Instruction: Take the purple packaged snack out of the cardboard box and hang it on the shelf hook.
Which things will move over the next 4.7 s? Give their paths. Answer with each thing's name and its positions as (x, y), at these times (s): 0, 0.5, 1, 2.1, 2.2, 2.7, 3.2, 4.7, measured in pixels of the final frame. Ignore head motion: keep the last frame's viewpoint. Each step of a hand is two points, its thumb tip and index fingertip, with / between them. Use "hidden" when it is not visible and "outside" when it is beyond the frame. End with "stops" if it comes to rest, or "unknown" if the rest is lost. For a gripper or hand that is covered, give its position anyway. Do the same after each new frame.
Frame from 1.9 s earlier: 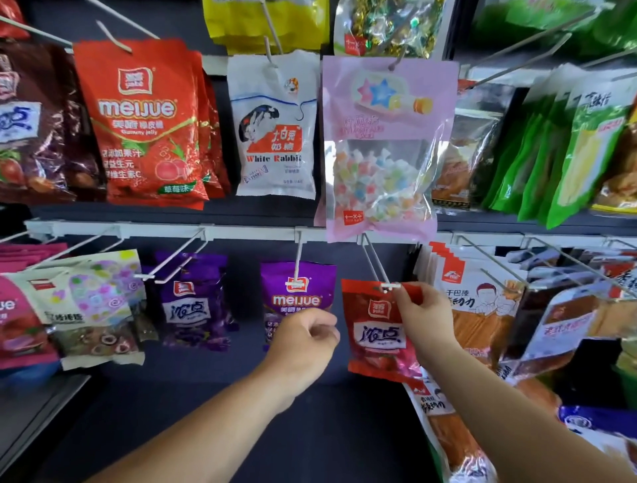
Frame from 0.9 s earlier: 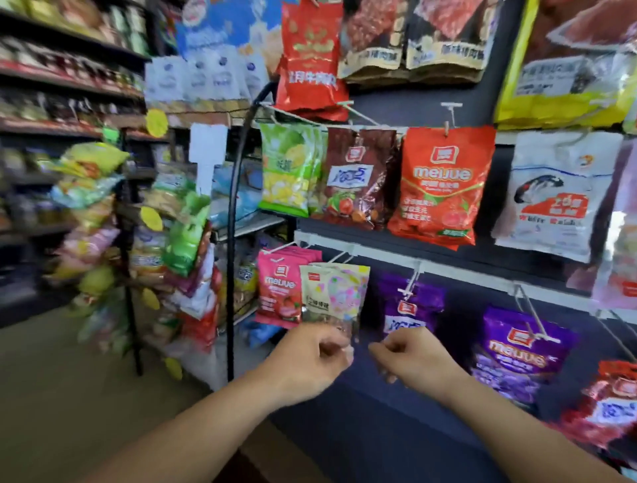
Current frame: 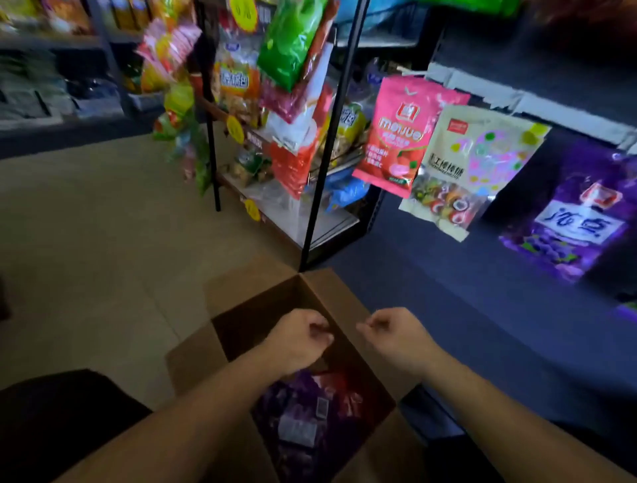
purple Meijue gummy bag: hidden (328, 423) (316, 444) (403, 372) (399, 367) (375, 368) (379, 319) outside
purple grape candy bag with white label: (299, 418) (299, 418) (283, 424) (378, 323) (374, 315) (345, 310) (342, 302) outside
purple Meijue gummy bag: hidden hidden hidden (351, 361) (342, 358) (304, 350) (301, 337) hidden
left hand: (332, 335)/(332, 328) (264, 401)/(263, 368) (256, 412)/(260, 366) (350, 309)/(348, 315) (339, 290)/(341, 308) (328, 307)/(324, 296) (323, 302)/(319, 285) (581, 244)/(613, 200)
right hand: (356, 323)/(371, 345) (323, 383)/(328, 381) (284, 434)/(300, 393) (385, 335)/(384, 316) (381, 327)/(378, 308) (357, 291)/(350, 305) (386, 296)/(377, 303) outside

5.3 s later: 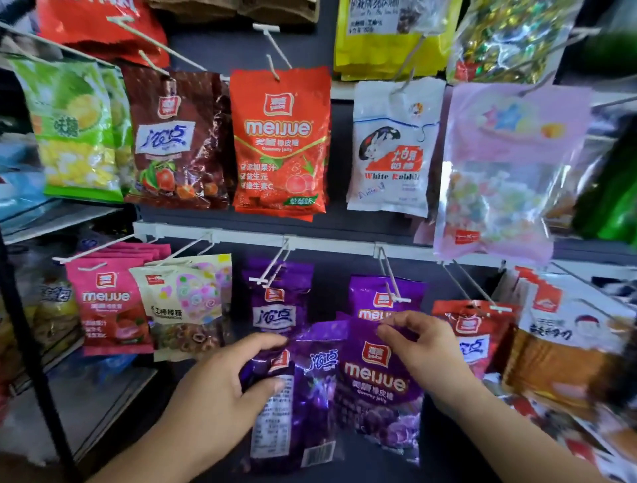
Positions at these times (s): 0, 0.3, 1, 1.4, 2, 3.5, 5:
purple Meijue gummy bag: (378, 386) (406, 344) (388, 328) (390, 329) (387, 322) stops
purple grape candy bag with white label: (294, 396) (346, 390) (328, 388) (322, 387) (314, 376) (267, 377) (264, 332)
purple Meijue gummy bag: hidden hidden hidden hidden (228, 451) (261, 411) (198, 403)
left hand: (287, 381)/(291, 336) (326, 371)/(330, 335) (308, 372)/(312, 333) (300, 370)/(303, 333) (221, 438)/(218, 376) (289, 403)/(288, 369) (191, 344)/(187, 351)
right hand: (379, 329)/(379, 334) (408, 304)/(409, 310) (399, 299)/(397, 303) (407, 293)/(416, 276) (312, 372)/(319, 356) (265, 361)/(240, 372) (270, 285)/(269, 289)

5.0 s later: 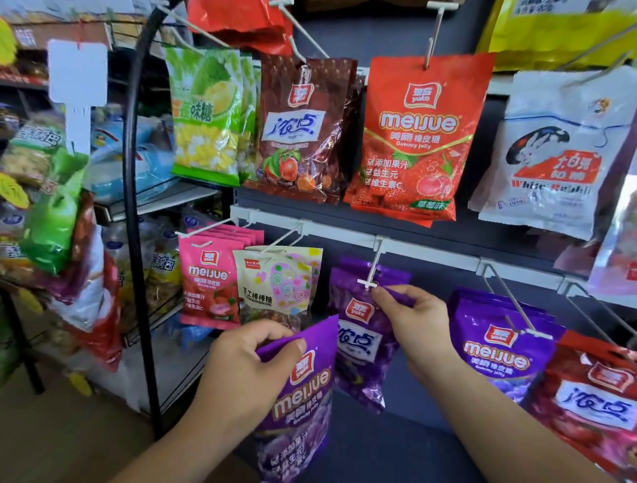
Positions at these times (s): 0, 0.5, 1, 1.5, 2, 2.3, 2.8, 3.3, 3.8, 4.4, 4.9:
purple grape candy bag with white label: (360, 339) (353, 324) stops
purple Meijue gummy bag: (297, 400) (320, 406) (507, 427) (495, 375) (496, 358) stops
left hand: (304, 342)/(300, 348) (331, 350)/(332, 350) (496, 362)/(506, 357) (464, 351)/(460, 326) (421, 425)/(421, 401) outside outside outside outside outside outside
right hand: (373, 291)/(373, 294) (391, 304)/(396, 287) (531, 363)/(531, 366) (521, 327)/(521, 327) (493, 419)/(495, 421) outside outside outside outside outside outside

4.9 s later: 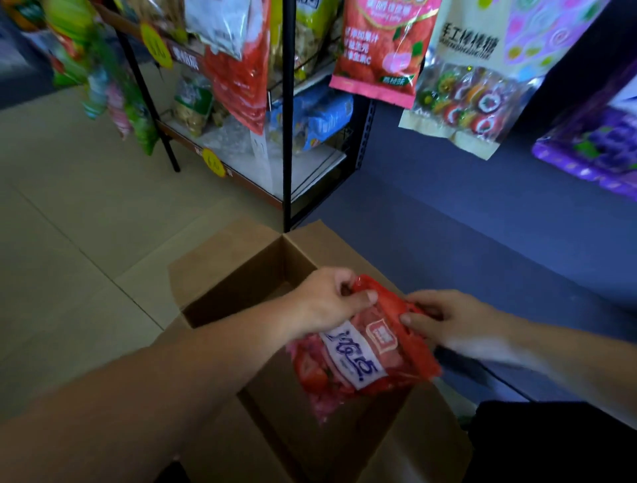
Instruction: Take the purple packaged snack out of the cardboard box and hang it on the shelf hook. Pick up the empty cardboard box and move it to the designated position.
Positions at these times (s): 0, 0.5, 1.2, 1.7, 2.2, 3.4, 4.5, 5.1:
red strawberry candy bag: (356, 354) (376, 340) (518, 298) outside outside outside hidden hidden
red strawberry candy bag: (413, 344) (443, 325) outside outside outside outside hidden hidden
left hand: (377, 295)/(367, 298) (393, 265)/(366, 259) (628, 207)/(626, 210) unknown
right hand: (399, 313)/(392, 316) (418, 262)/(410, 262) outside unknown

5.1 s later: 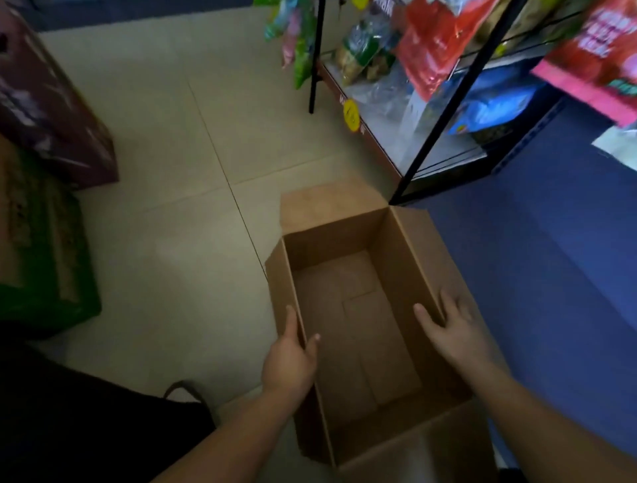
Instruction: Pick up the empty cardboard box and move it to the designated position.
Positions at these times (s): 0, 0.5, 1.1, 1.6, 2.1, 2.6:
open cardboard box: (363, 334) (342, 258) hidden hidden hidden outside
left hand: (313, 330)/(283, 300) (266, 271)/(252, 242) unknown
right hand: (417, 301)/(445, 285) (418, 236)/(435, 218) unknown

